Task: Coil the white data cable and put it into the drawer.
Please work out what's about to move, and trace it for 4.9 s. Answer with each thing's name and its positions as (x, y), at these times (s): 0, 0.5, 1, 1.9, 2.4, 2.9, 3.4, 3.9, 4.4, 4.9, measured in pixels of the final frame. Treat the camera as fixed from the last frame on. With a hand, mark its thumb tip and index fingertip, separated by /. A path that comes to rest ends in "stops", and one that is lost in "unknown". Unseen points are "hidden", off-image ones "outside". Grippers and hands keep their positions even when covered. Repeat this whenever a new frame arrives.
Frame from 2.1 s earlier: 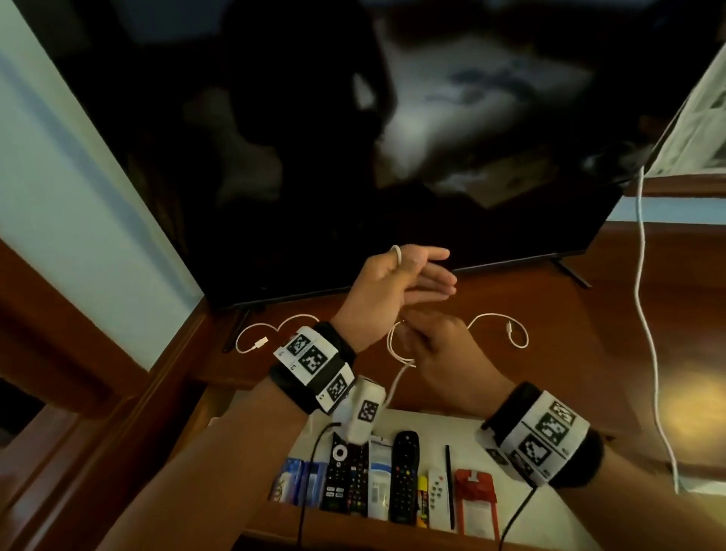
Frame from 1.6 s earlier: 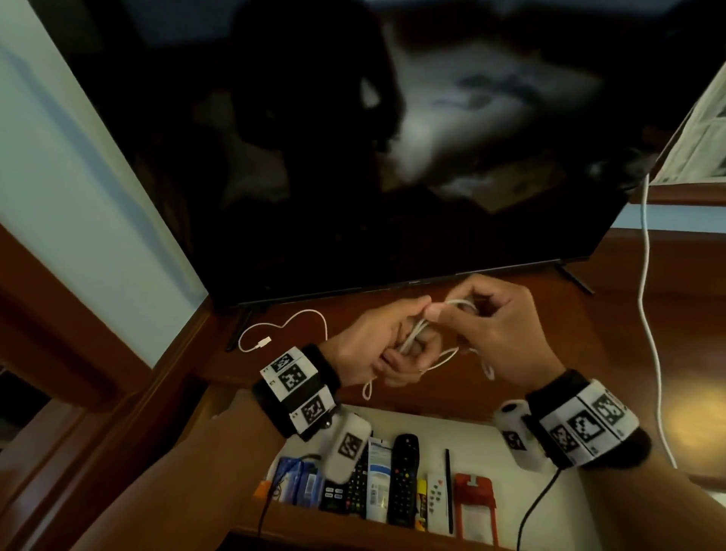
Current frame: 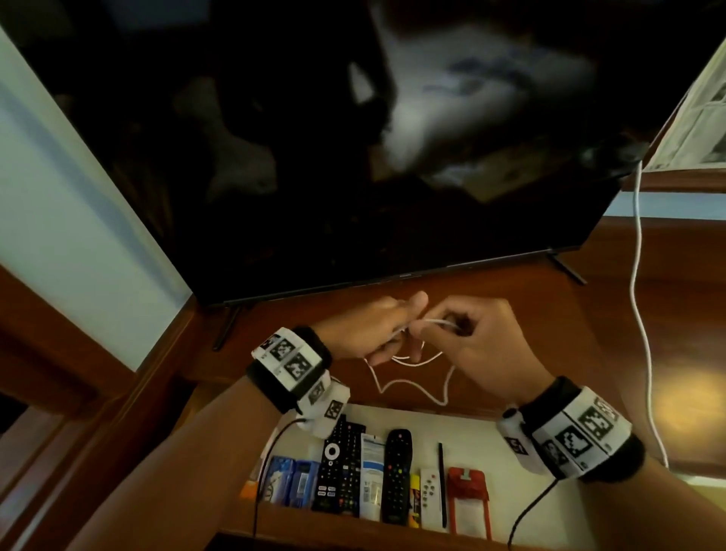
white data cable: (417, 326) (412, 285) (416, 337) (416, 342) (418, 306) (403, 268) (419, 331) (432, 326) (428, 320) (435, 325)
left hand: (424, 294)/(410, 357) (411, 245)/(442, 269) (450, 301)/(441, 371) (441, 304)/(434, 373) (409, 248)/(464, 265) (441, 281)/(442, 299) (437, 283)/(411, 357) (440, 285)/(409, 330) (425, 276)/(419, 317) (429, 282)/(424, 311)
right hand: (418, 327)/(423, 334) (411, 337)/(400, 349) (440, 315)/(456, 308) (438, 319)/(450, 329) (440, 305)/(427, 308) (417, 362)/(408, 367) (441, 303)/(452, 299) (441, 306)/(428, 303) (439, 311)/(427, 300) (454, 303)/(434, 298)

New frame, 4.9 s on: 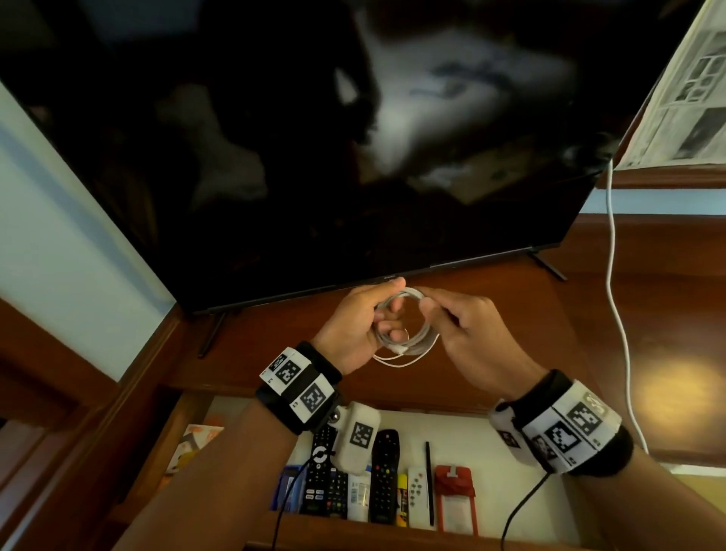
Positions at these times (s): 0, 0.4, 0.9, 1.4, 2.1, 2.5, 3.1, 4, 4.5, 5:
white data cable: (408, 324) (418, 329) (404, 325) (414, 333) (405, 340) (409, 342) (421, 315) (425, 302) (416, 307) (422, 309)
left hand: (403, 282)/(398, 311) (409, 284)/(399, 316) (397, 281)/(390, 312) (405, 289)/(407, 313) (401, 298)/(412, 309) (399, 300)/(391, 326) (414, 266)/(404, 301) (415, 261)/(411, 290) (402, 265)/(404, 294) (413, 267)/(418, 287)
right hand: (426, 301)/(408, 297) (450, 281)/(439, 290) (429, 302)/(409, 307) (431, 313)/(418, 289) (408, 305)/(401, 298) (435, 281)/(437, 261) (421, 296)/(409, 283) (425, 293)/(432, 273) (438, 294)/(442, 294) (439, 301)/(416, 260)

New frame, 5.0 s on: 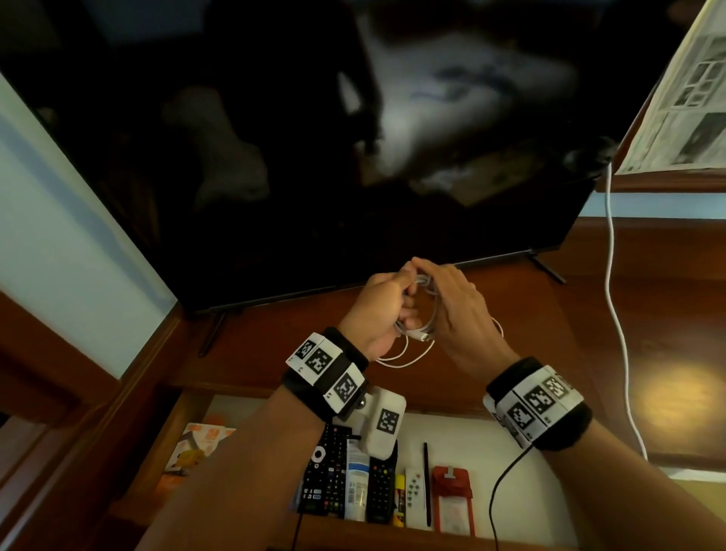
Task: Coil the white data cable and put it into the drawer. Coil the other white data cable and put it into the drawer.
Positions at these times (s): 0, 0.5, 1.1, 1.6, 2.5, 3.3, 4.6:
white data cable: (420, 309) (415, 323) (418, 311) (417, 308) (510, 499) (497, 506) (495, 507)
white data cable: (415, 359) (415, 359) (415, 359) (415, 359) (415, 359) (415, 359) (396, 348)
left hand: (410, 268)/(415, 287) (418, 276)/(433, 301) (411, 320)/(412, 318) (420, 328)/(410, 317) (421, 487)/(411, 449) (419, 500)/(408, 461) (395, 369)/(380, 337)
right hand: (437, 301)/(414, 261) (431, 279)/(418, 281) (441, 281)/(434, 276) (444, 285)/(434, 283) (513, 491)/(513, 498) (505, 500)/(493, 488) (426, 351)/(409, 350)

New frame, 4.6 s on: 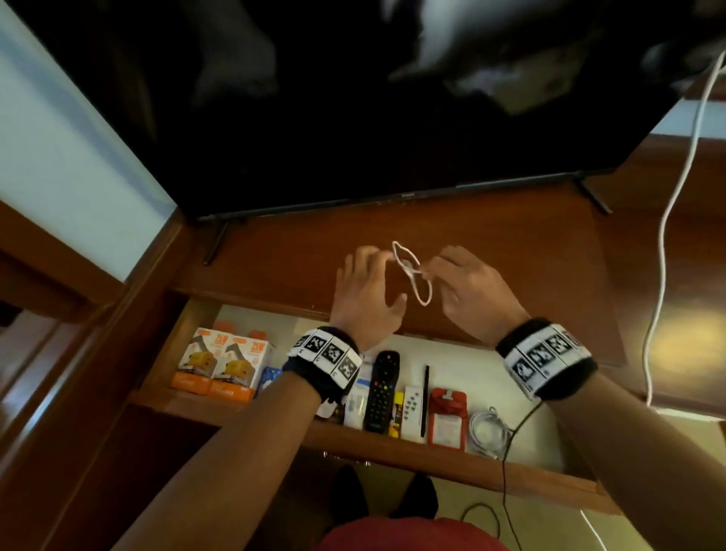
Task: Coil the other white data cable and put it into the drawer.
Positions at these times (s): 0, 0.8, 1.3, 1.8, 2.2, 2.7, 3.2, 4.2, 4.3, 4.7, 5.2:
white data cable: (412, 273) (477, 128) (454, 161) (424, 153) (433, 224) (414, 196) (428, 239) (413, 240) (396, 251) (414, 214) (413, 203)
left hand: (406, 294)/(392, 259) (427, 169)/(422, 191) (430, 179)/(433, 222) (441, 150)/(451, 139) (432, 191)/(436, 221) (419, 141)/(452, 151) (432, 202)/(403, 259) (433, 213)/(406, 266) (423, 217)/(409, 277) (420, 167)/(425, 209) (427, 178)/(422, 221)
right hand: (443, 278)/(424, 275) (546, 124)/(524, 142) (485, 174)/(459, 173) (422, 250)/(404, 247) (430, 227)/(447, 239) (436, 226)/(412, 224) (414, 243)/(434, 249) (419, 245)/(418, 251) (432, 231)/(437, 236) (433, 220)/(413, 194) (415, 265)/(402, 247)

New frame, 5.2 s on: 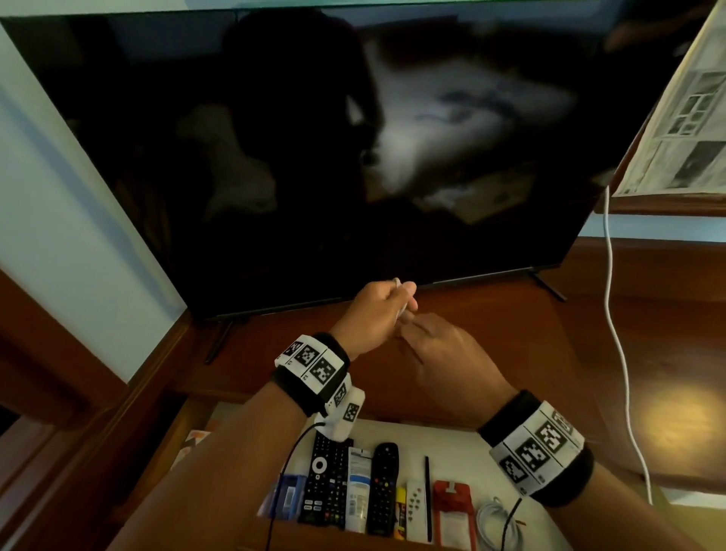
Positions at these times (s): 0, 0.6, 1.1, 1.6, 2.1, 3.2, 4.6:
white data cable: (402, 302) (392, 340) (407, 337) (405, 329) (416, 324) (425, 318) (431, 334)
left hand: (409, 281)/(409, 314) (410, 275)/(408, 343) (415, 299)/(420, 299) (398, 297)/(406, 290) (417, 290)/(422, 287) (406, 306)/(408, 312) (423, 315)/(424, 335)
right hand: (406, 351)/(394, 336) (406, 336)/(408, 331) (429, 324)/(430, 323) (432, 317)/(424, 305) (432, 311)/(423, 306) (448, 319)/(441, 298) (439, 309)/(439, 339)

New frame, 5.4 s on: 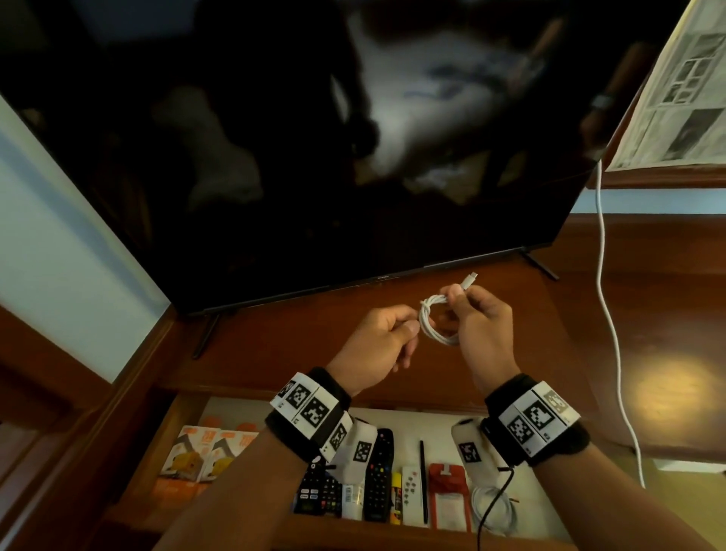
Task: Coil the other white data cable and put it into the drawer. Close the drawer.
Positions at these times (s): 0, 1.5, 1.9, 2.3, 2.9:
white data cable: (439, 317) (492, 487) (485, 485) stops
wooden drawer: (354, 474) (354, 474) (354, 474) (371, 482) (360, 478)
left hand: (414, 322)/(431, 331) (402, 497)/(387, 465) (398, 497)/(384, 471) (379, 514)/(365, 497) (335, 550)/(322, 510)
right hand: (456, 290)/(440, 297) (504, 480)/(506, 482) (500, 479)/(507, 479) (415, 518)/(405, 504) (362, 548)/(383, 524)

